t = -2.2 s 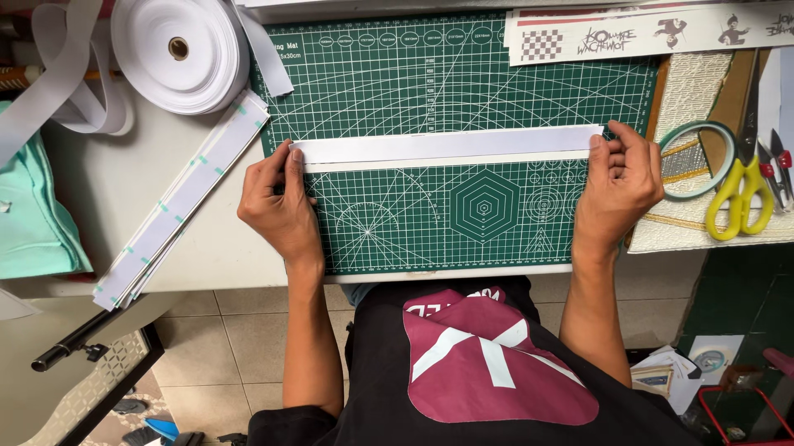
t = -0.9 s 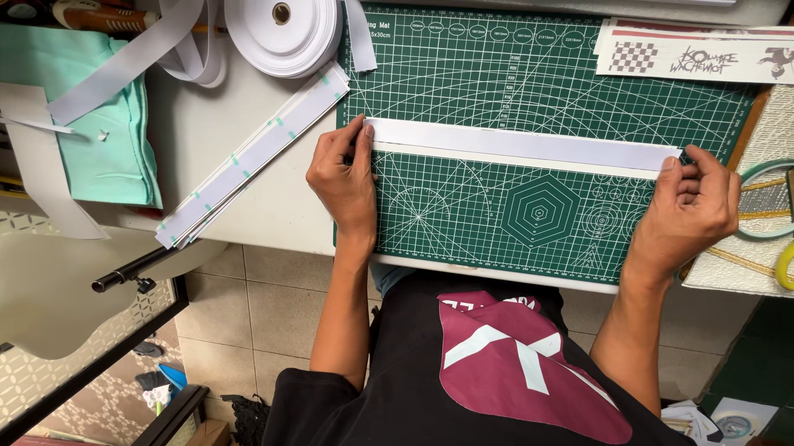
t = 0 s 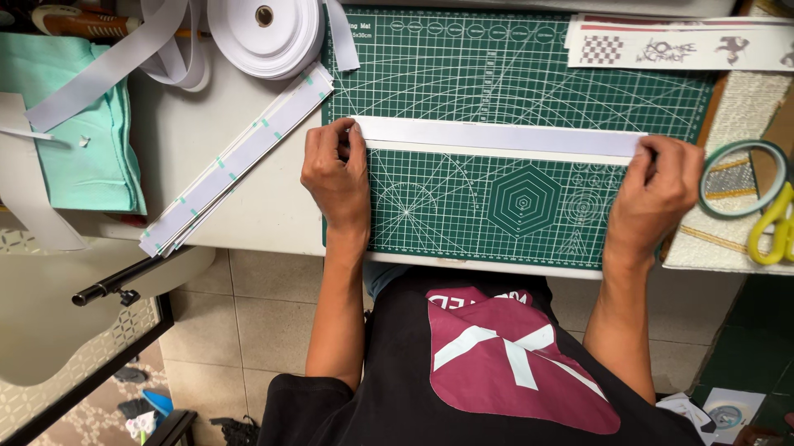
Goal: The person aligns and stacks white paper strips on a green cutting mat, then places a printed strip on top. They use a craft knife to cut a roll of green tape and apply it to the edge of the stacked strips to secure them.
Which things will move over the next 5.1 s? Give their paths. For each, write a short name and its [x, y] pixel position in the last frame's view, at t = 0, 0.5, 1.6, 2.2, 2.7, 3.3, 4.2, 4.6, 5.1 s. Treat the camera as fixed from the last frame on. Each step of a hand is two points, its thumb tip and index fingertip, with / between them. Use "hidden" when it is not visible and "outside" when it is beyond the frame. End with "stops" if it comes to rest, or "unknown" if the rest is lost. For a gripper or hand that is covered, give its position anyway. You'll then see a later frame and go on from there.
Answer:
white ribbon strip: [499, 138] [490, 157] stops
green tape roll: [743, 178] [743, 178] [743, 178] [743, 178] [743, 178] [743, 178] [552, 201] [517, 219] [510, 216]
left hand: [354, 125]/[350, 119] [348, 129]/[343, 120] [490, 192]/[473, 147] [491, 198]/[481, 152] [496, 195]/[484, 146] [492, 193]/[476, 145] [579, 299]/[588, 209] [546, 286]/[561, 219] [534, 284]/[557, 229]
right hand: [648, 151]/[645, 145] [644, 151]/[643, 145] [512, 175]/[518, 154] [517, 167]/[523, 148] [598, 172]/[596, 155] [600, 173]/[606, 157] [553, 266]/[565, 253] [557, 268]/[571, 236] [541, 267]/[553, 254]

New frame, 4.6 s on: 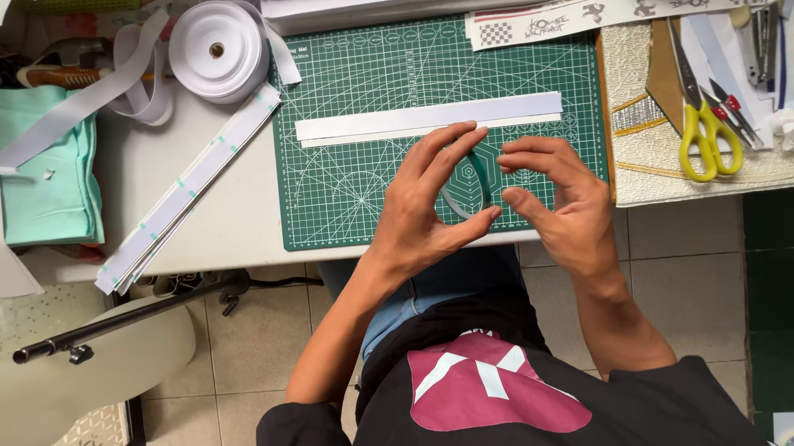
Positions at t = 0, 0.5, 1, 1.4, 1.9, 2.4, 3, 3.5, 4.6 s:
green tape roll: [466, 186] [461, 190] [469, 220] [464, 246] [462, 284] [443, 267] [444, 260] [445, 274] [451, 246]
red-handled thread snips: [721, 115] [721, 115] [721, 115] [721, 115] [721, 115] [718, 125] [562, 212] [485, 232] [511, 207]
left hand: [497, 216]/[483, 132] [489, 225]/[486, 148] [496, 264]/[486, 178] [493, 260]/[492, 180] [478, 304]/[484, 229] [455, 281]/[463, 207] [458, 270]/[465, 193] [464, 287]/[472, 209] [473, 272]/[458, 184]
right hand: [502, 197]/[505, 161] [490, 204]/[495, 184] [491, 199]/[499, 187] [478, 200]/[482, 188] [510, 230]/[500, 197] [726, 143]/[742, 118] [577, 186]/[541, 205] [490, 223]/[482, 247] [479, 224]/[473, 214]

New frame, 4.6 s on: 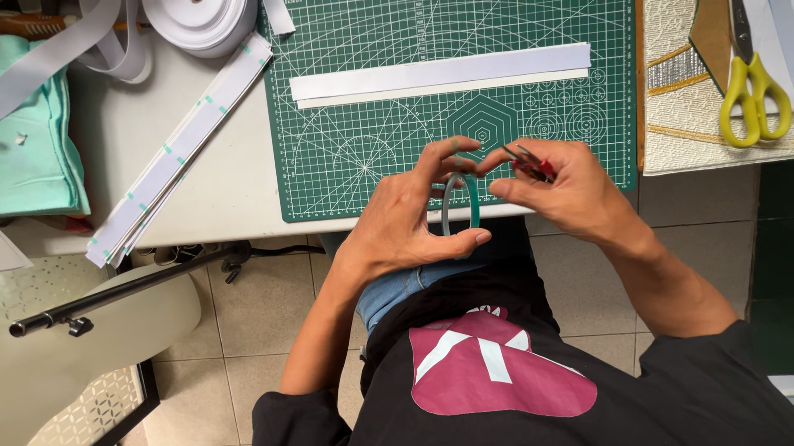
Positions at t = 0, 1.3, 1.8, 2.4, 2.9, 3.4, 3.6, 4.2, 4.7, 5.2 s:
green tape roll: [462, 211] [467, 223] [468, 234] [454, 222] [456, 229] [458, 229] [458, 230] [459, 190] [459, 190] [466, 202]
red-handled thread snips: [533, 166] [537, 146] [528, 141] [500, 181] [491, 185] [492, 187] [492, 186] [543, 166] [535, 170] [534, 169]
left hand: [485, 240]/[472, 141] [490, 242]/[485, 157] [482, 253]/[488, 160] [468, 243]/[473, 154] [469, 248]/[476, 160] [472, 251]/[479, 161] [469, 252]/[476, 161] [482, 226]/[459, 127] [485, 225]/[472, 134] [491, 239]/[474, 152]
right hand: [493, 187]/[487, 175] [488, 164]/[492, 159] [483, 167]/[481, 169] [502, 174]/[496, 196] [490, 180]/[490, 195] [494, 183]/[494, 201] [494, 184]/[492, 198] [489, 185]/[479, 149] [481, 188]/[480, 170] [485, 177]/[486, 163]

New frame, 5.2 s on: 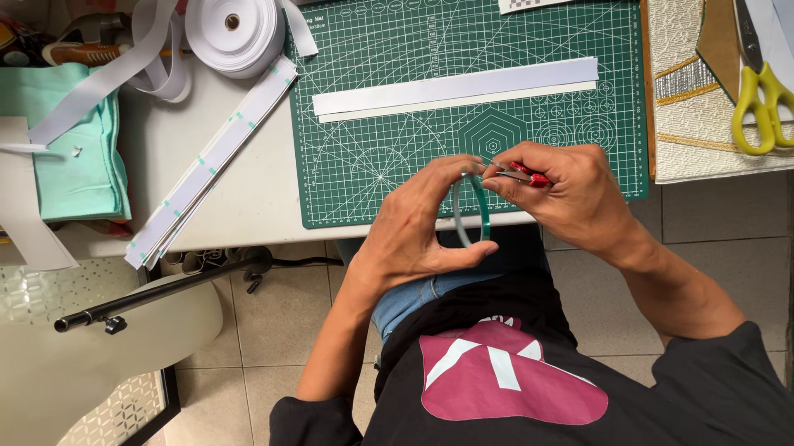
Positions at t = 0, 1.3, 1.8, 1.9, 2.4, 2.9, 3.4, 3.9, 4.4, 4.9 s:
green tape roll: [470, 211] [462, 241] [437, 244] [436, 244] [442, 253] [447, 253] [442, 242] [470, 185] [725, 83] [731, 70]
red-handled thread snips: [527, 176] [508, 154] [498, 182] [492, 186] [466, 208] [466, 210] [475, 205] [510, 228] [709, 125] outside
left hand: [495, 246]/[476, 163] [471, 266]/[470, 176] [445, 268]/[430, 173] [444, 268]/[432, 183] [448, 271]/[445, 185] [451, 272]/[450, 187] [450, 264]/[440, 181] [482, 220]/[438, 130] [425, 63]/outside [455, 134]/[460, 69]
right hand: [489, 187]/[490, 173] [476, 190]/[474, 188] [511, 173]/[485, 192] [499, 190]/[484, 205] [474, 206]/[464, 207] [474, 208]/[464, 209] [486, 200]/[477, 202] [489, 238]/[489, 212] [703, 127]/[706, 105] [767, 48]/outside

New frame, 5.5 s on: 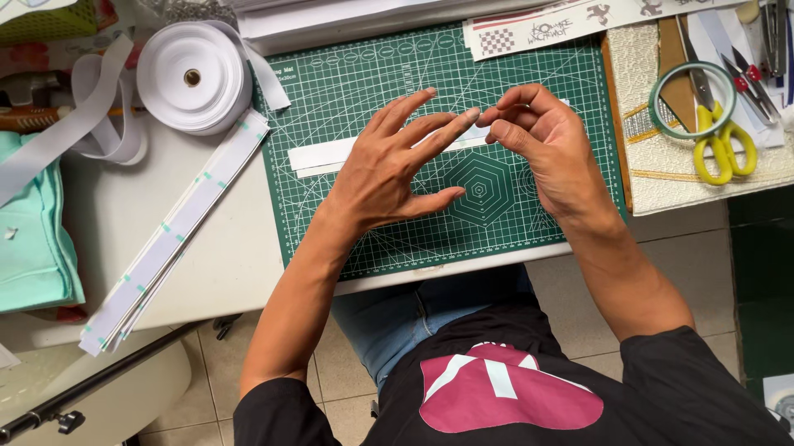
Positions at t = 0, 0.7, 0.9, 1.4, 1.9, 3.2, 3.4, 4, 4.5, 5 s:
left hand: [466, 194]/[472, 113] [381, 98]/[377, 55] [398, 94]/[384, 50] [589, 186]/[582, 120] [589, 188]/[570, 123] [605, 209]/[585, 128] [606, 207]/[586, 127] [608, 207]/[592, 120] [611, 205]/[591, 118] [619, 208]/[590, 113]
right hand: [495, 125]/[497, 102] [563, 103]/[571, 79] [628, 78]/[630, 63] [592, 83]/[584, 62] [572, 84]/[564, 67] [571, 102]/[562, 86] [572, 106]/[562, 89] [566, 100]/[554, 89] [567, 98]/[554, 88] [569, 95]/[555, 81]

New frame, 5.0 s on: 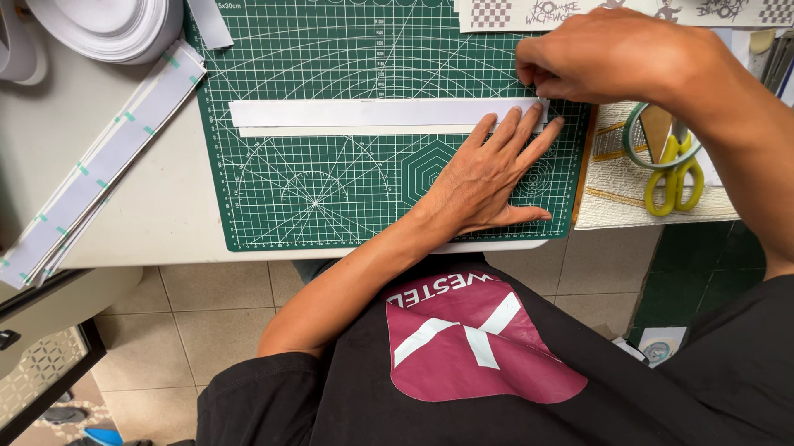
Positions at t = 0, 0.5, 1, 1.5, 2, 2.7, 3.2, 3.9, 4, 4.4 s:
left hand: [553, 220]/[555, 119] [551, 220]/[553, 121] [556, 221]/[539, 134] [557, 220]/[538, 133] [557, 220]/[539, 131] [554, 215]/[539, 123] [542, 212]/[531, 120] [538, 218]/[531, 124] [539, 216]/[532, 123] [542, 206]/[535, 113]
right hand: [542, 91]/[533, 70] [565, 117]/[559, 111] [567, 111]/[556, 106] [576, 105]/[555, 100] [576, 101]/[555, 100] [572, 137]/[566, 119] [551, 143]/[546, 120] [547, 139]/[541, 108] [549, 139]/[542, 107] [554, 131]/[543, 99]

